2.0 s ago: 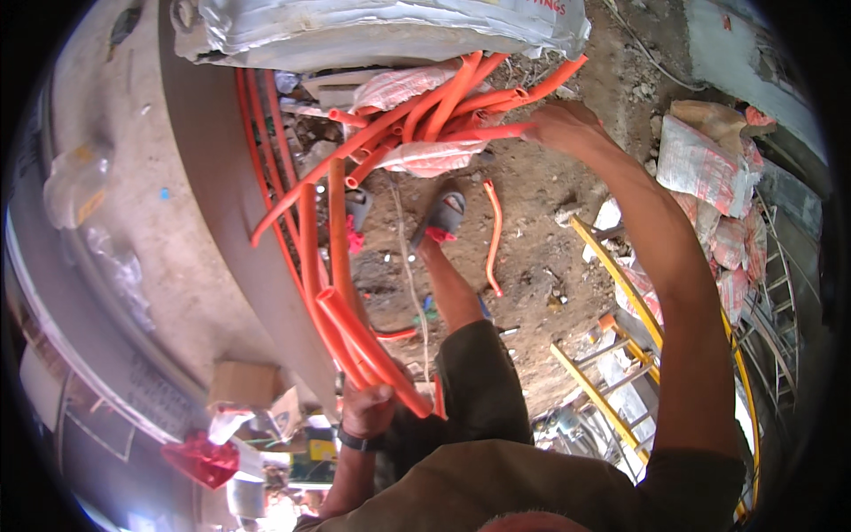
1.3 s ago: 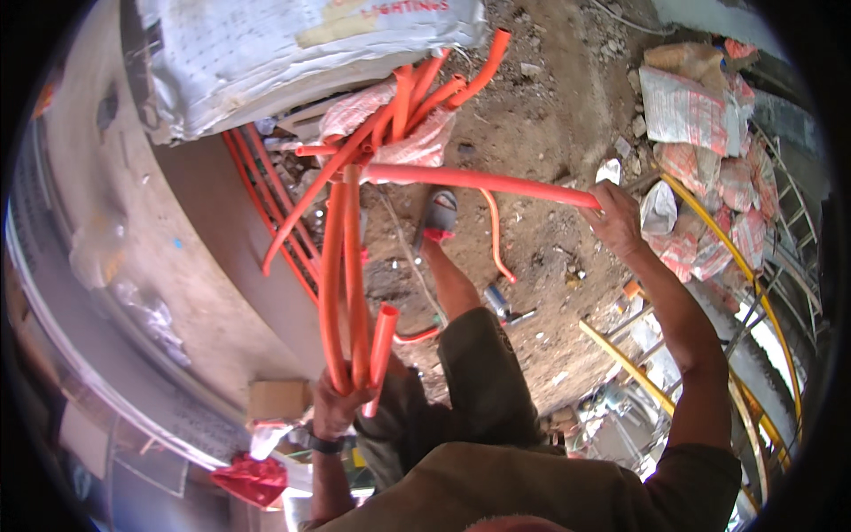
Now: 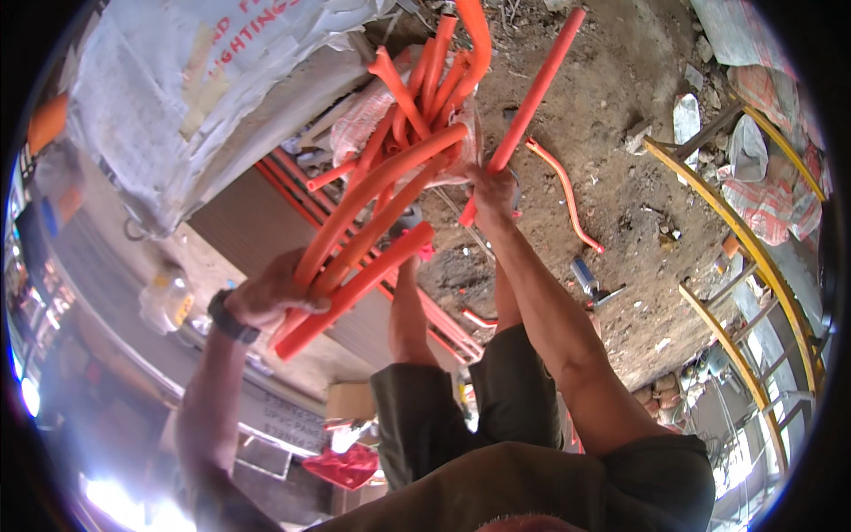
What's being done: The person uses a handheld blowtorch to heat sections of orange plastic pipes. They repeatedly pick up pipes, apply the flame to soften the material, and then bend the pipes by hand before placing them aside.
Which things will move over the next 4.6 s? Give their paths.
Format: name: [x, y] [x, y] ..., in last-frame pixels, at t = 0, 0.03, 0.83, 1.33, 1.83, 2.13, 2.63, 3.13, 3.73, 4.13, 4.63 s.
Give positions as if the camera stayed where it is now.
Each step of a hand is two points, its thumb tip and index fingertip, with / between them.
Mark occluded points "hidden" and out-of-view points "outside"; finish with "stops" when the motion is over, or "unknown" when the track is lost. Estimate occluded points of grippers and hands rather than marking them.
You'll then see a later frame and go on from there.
straight red-orange pipe: [524, 116] [523, 116] [525, 127] [521, 125] [514, 114] [512, 113] [504, 120] [512, 123] [579, 165] [567, 190] [549, 169]
bunch of curved orange pipes: [362, 242] [365, 236] [367, 161] [369, 143] [359, 147] stops
thick orange pipe: [436, 64] [436, 64] [436, 64] [436, 64] [439, 45] [402, 60] [350, 136] [301, 190] [345, 181] [389, 232] [365, 250]
left hand: [328, 305]/[343, 265] [332, 294]/[348, 256] [344, 184]/[349, 154] [391, 147]/[388, 118] [447, 63]/[429, 56] [432, 59]/[404, 56] [350, 137]/[335, 120] [245, 265]/[218, 244] [229, 284]/[238, 270] [275, 290]/[289, 283] [266, 295]/[281, 286]
right hand: [467, 167]/[478, 175] [465, 168]/[477, 177] [468, 159]/[477, 165] [463, 157]/[475, 163] [459, 165]/[473, 176] [457, 172]/[467, 178] [453, 169]/[464, 178] [467, 173]/[470, 178] [514, 233]/[509, 228] [517, 163]/[503, 146] [471, 177]/[474, 169]

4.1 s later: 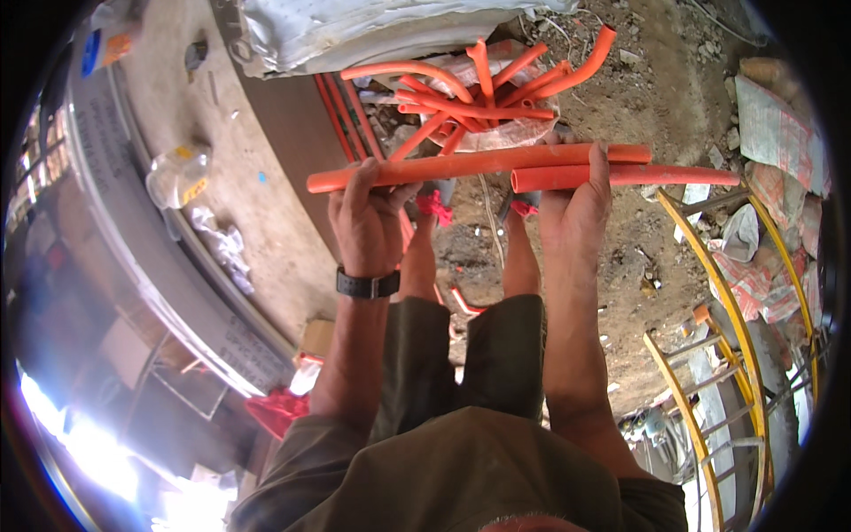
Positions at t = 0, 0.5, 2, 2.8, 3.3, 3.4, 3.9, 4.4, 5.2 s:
straight red-orange pipe: [625, 174] [613, 159] [590, 186] [574, 207] [560, 185] [561, 208] [582, 322] [595, 298] [541, 246]
thick orange pipe: [476, 162] [444, 170] [412, 99] [439, 100] [443, 113] [443, 113] [443, 113] hidden hidden
left hand: [364, 166]/[381, 166] [345, 172]/[361, 170] [393, 87]/[393, 88] [461, 105]/[453, 109] [610, 216]/[599, 221] [637, 236]/[617, 235] [667, 390]/[662, 382] [634, 136]/[618, 152] [545, 207]/[549, 198]
right hand: [604, 142]/[587, 133] [561, 144]/[556, 143] [559, 235]/[528, 249] [527, 256]/[517, 258] [488, 267]/[492, 271] [494, 279]/[497, 283] [532, 301]/[534, 304] [589, 370]/[580, 361] [540, 292]/[528, 287]

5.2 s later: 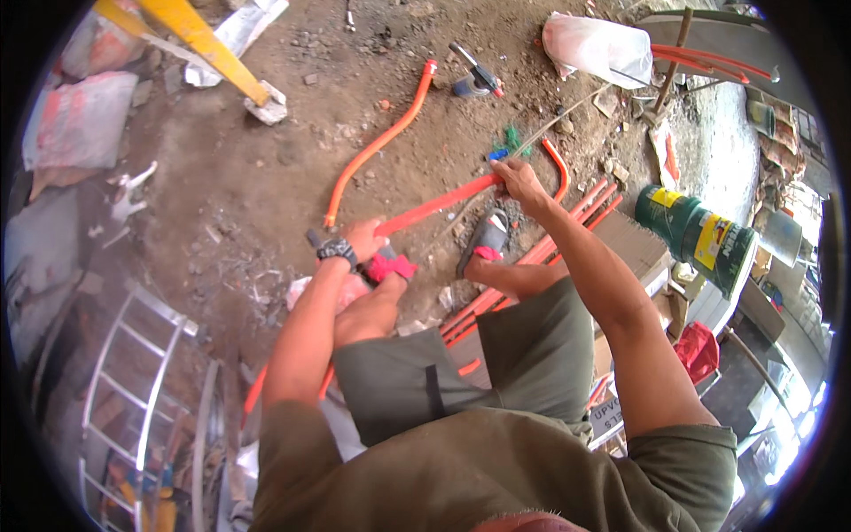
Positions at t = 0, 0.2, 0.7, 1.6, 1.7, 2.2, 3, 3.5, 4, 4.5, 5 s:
straight red-orange pipe: [432, 206] [440, 177] [428, 161] [404, 181] [402, 166] [399, 166] [405, 169] [401, 177] [411, 172] [438, 168] [438, 168]
wavy bent orange pipe: [386, 137] [386, 137] [384, 138] [352, 508] [360, 493] [364, 469] [365, 442] [353, 416] hidden hidden hidden
left hand: [386, 239]/[377, 228] [391, 208]/[385, 197] [385, 148]/[380, 135] [352, 503]/[355, 504] [363, 500]/[365, 501] [350, 448]/[354, 449] [348, 419]/[362, 422] [338, 370]/[335, 373] [262, 258]/[257, 256] [442, 100]/[435, 88] [489, 90]/[462, 69]
right hand: [493, 160]/[495, 177] [491, 149]/[493, 157] [481, 140]/[487, 135] [458, 139]/[444, 125] [458, 137]/[446, 122] [460, 125]/[455, 108] [466, 128]/[455, 112] [462, 138]/[451, 122] [466, 143]/[466, 130] [522, 142]/[525, 141] [494, 160]/[494, 157]

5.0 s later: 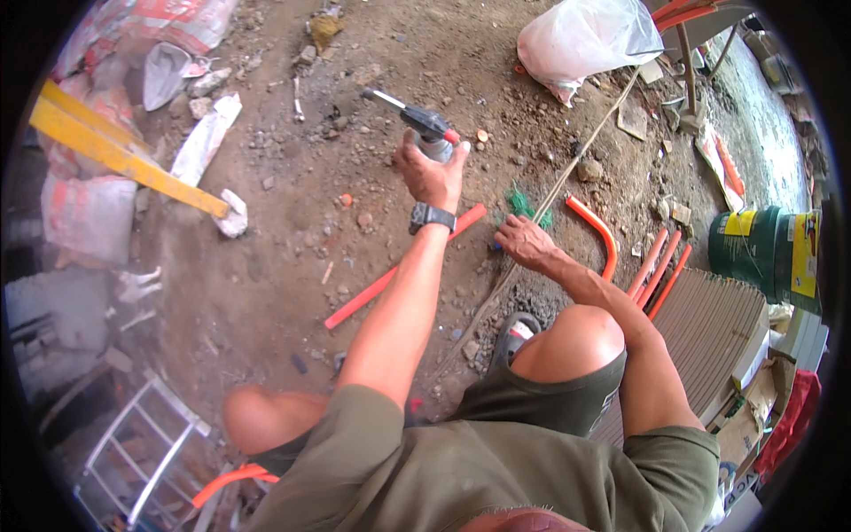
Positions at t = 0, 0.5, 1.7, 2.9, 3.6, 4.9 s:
blowtorch with gas canister: [431, 137] [433, 142] [188, 193] [257, 218] [260, 226] [254, 218]
small blue lighter: [499, 243] [527, 205] [304, 217] [389, 120] [378, 102] hidden
left hand: [461, 147]/[414, 128] [440, 135]/[413, 117] [97, 189]/[138, 137] [187, 144]/[235, 133] [194, 141]/[250, 138] [188, 149]/[233, 149]
right hand: [506, 245]/[506, 241] [519, 212]/[520, 203] [263, 255]/[297, 196] [398, 67]/[391, 122] [363, 111]/[384, 96] [465, 257]/[463, 250]

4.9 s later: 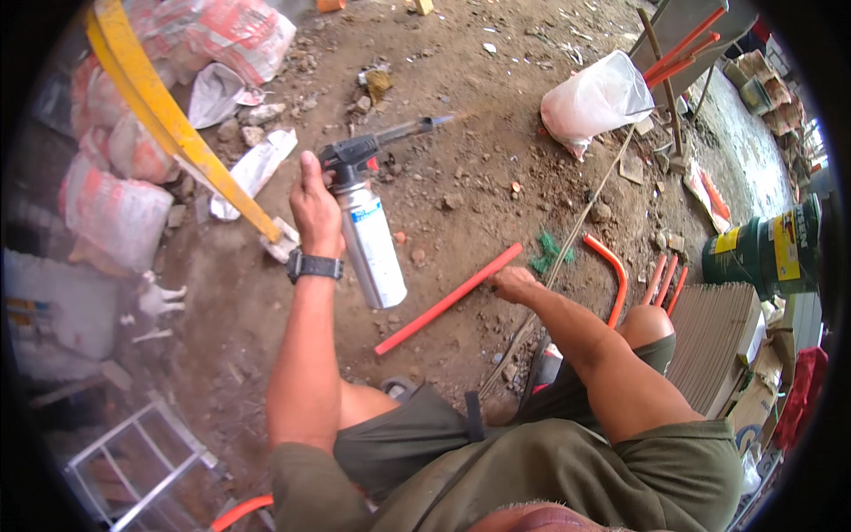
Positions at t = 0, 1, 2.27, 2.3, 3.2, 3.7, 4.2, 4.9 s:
straight red-orange pipe: [449, 299] [449, 299] [449, 299] [449, 299] [435, 262] [408, 189] [428, 165] [417, 171]
blowtorch with gas canister: [364, 223] [394, 213] [513, 219] [518, 225] [565, 224] [568, 221] [552, 218] [543, 212]
left hand: [302, 154]/[336, 167] [321, 150]/[356, 165] [398, 320]/[386, 301] [389, 327]/[378, 310] [378, 303]/[375, 280] [374, 272]/[358, 277] [377, 245]/[358, 238] [360, 249]/[343, 243]
right hand: [500, 292]/[497, 287] [404, 209]/[412, 178] [497, 176]/[499, 160] [505, 178]/[505, 164] [565, 162]/[551, 167] [553, 198]/[541, 186] [525, 212]/[524, 198] [518, 199]/[514, 186]

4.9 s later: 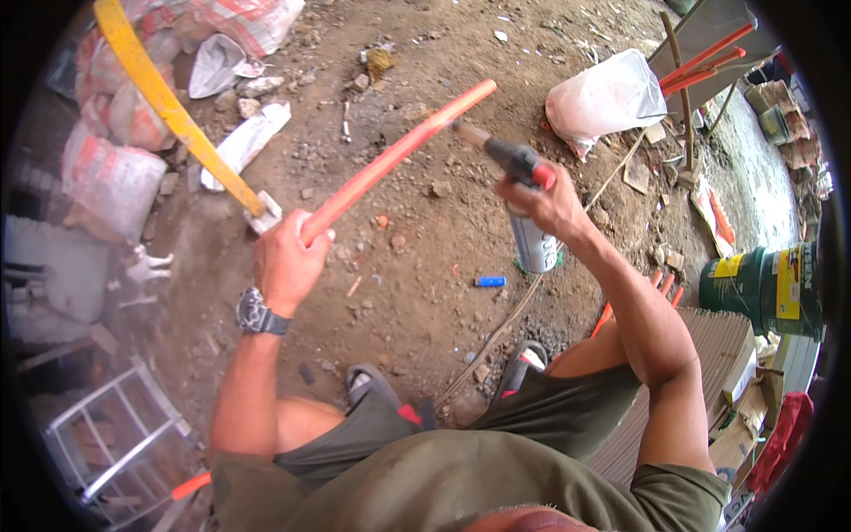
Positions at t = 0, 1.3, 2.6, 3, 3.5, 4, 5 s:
straight red-orange pipe: [394, 154] [407, 142] [404, 147] [399, 146] [406, 147] [400, 147] [391, 145]
blowtorch with gas canister: [529, 210] [520, 212] [515, 211] [515, 214] [525, 201] [530, 198] [497, 234]
left hand: [329, 231]/[313, 224] [353, 223]/[336, 212] [348, 227]/[337, 220] [342, 226]/[335, 222] [345, 225]/[337, 224] [343, 224]/[334, 222] [339, 215]/[323, 209]
right hand: [502, 193]/[501, 179] [491, 197]/[489, 183] [491, 196]/[485, 176] [494, 198]/[485, 179] [501, 183]/[499, 171] [511, 177]/[507, 166] [488, 225]/[458, 188]

